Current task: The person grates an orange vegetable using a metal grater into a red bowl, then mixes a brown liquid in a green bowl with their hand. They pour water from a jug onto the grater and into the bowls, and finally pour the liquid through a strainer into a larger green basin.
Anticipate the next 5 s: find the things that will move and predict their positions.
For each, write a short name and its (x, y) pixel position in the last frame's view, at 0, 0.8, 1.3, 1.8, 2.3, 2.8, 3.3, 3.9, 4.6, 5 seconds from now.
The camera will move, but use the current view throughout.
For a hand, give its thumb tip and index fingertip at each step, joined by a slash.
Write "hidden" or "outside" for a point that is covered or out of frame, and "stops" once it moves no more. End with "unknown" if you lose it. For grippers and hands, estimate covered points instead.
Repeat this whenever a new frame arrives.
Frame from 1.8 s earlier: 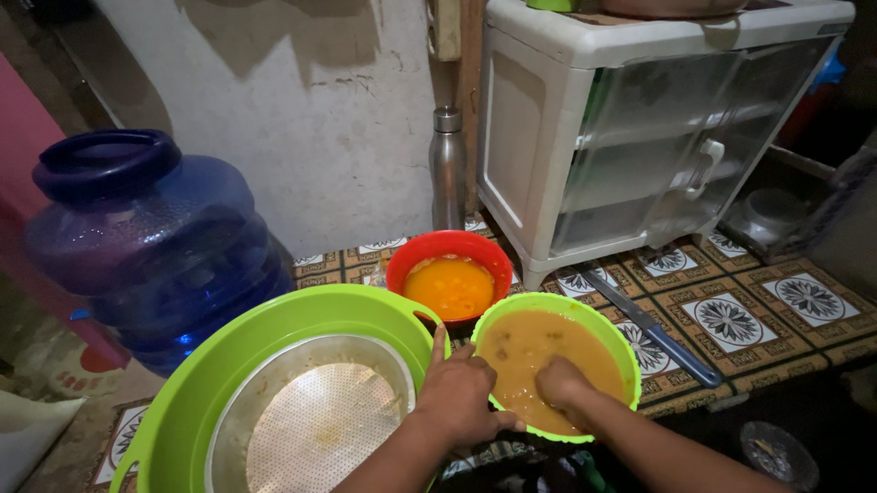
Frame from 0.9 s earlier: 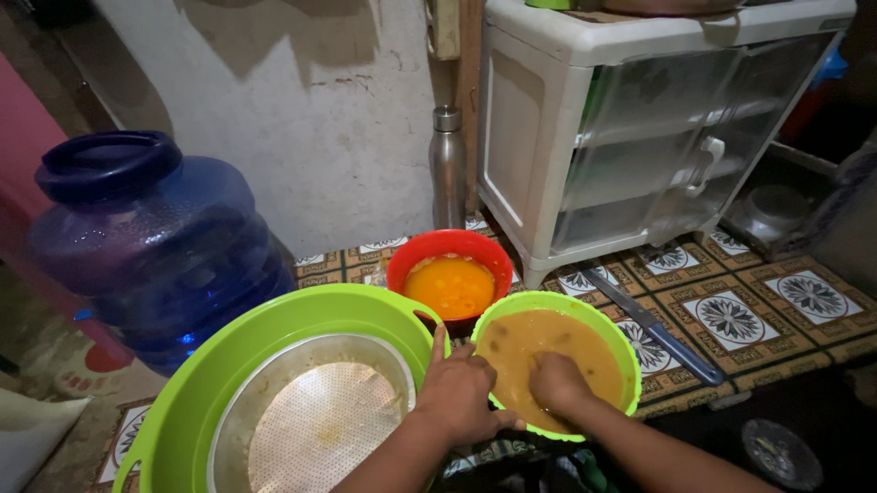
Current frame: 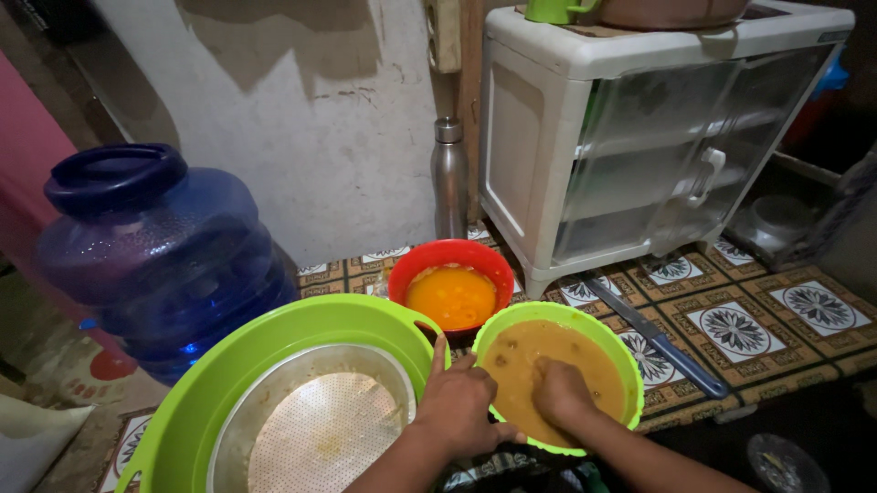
left hand: (519, 443)/(483, 403) (520, 444)/(483, 402) (519, 443)/(485, 397) (519, 443)/(483, 402) (519, 444)/(482, 401) (517, 443)/(484, 396) (519, 445)/(483, 401) (519, 445)/(483, 403) (506, 408)/(492, 398) (493, 386)/(498, 366)
right hand: (541, 377)/(538, 370) (536, 375)/(540, 376) (546, 371)/(544, 362) (535, 361)/(543, 374) (507, 381)/(501, 348) (529, 406)/(540, 397) (538, 423)/(530, 416) (538, 377)/(534, 379) (538, 359)/(545, 352) (526, 358)/(521, 349)

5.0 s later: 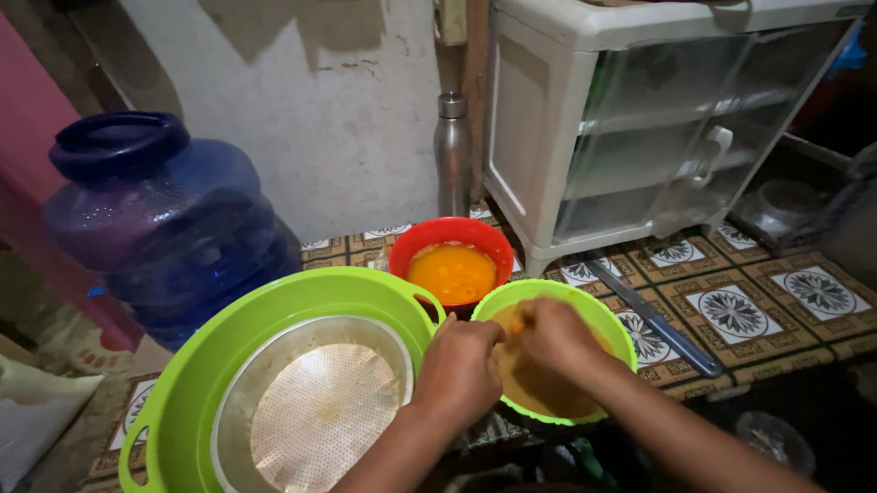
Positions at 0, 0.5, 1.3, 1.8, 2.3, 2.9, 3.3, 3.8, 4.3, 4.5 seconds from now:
small green bowl with scalloped rim: (554, 352) (554, 352) (560, 346) (568, 345) (575, 344) (566, 265) (512, 265) (484, 271) (472, 276) (469, 276)
round metal strainer: (314, 408) (314, 408) (321, 403) (339, 401) (333, 393) (316, 368) (321, 372) stops
left hand: (493, 356)/(498, 337) (445, 338)/(444, 317) (288, 416)/(256, 393) (270, 405)/(243, 386) (241, 398)/(250, 377) (226, 372)/(239, 349) (237, 370)/(251, 353) (242, 372)/(257, 353) stops
right hand: (527, 332)/(523, 323) (552, 346)/(543, 332) (608, 355)/(644, 351) (605, 378)/(601, 390) (613, 385)/(609, 394) (613, 311)/(611, 315) (558, 304)/(561, 305) (525, 308)/(525, 311) (513, 305)/(515, 312) (509, 303)/(514, 305)

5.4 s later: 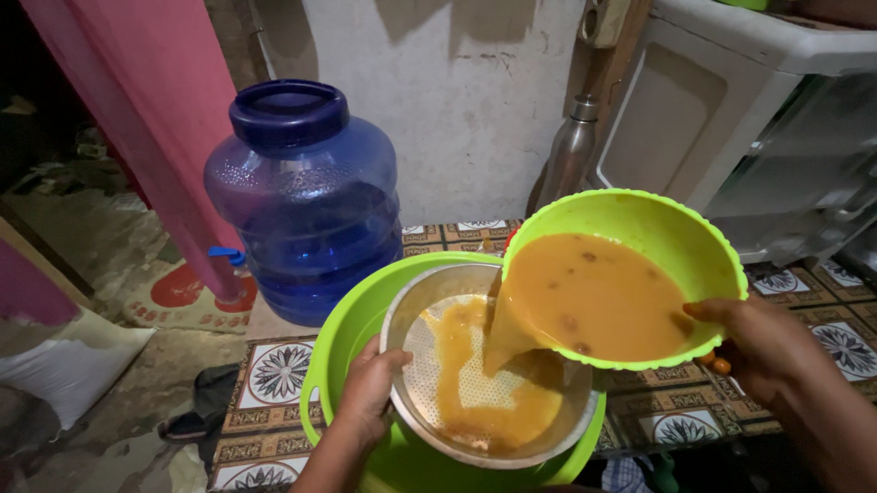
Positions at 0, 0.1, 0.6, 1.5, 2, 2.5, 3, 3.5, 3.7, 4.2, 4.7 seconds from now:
small green bowl with scalloped rim: (623, 279) (623, 278) (619, 275) (613, 278) (612, 278) (608, 278) (609, 277) (606, 275) (606, 274) (602, 275) (598, 273)
right hand: (695, 307)/(692, 304) (694, 306)/(691, 303) (691, 302)/(695, 296) (686, 301)/(688, 292) (685, 300)/(687, 294) (680, 298)/(685, 295) (679, 296)/(679, 291) (677, 296)/(677, 289) (677, 295)/(679, 286) (674, 294)/(679, 277) (669, 291)/(674, 272)

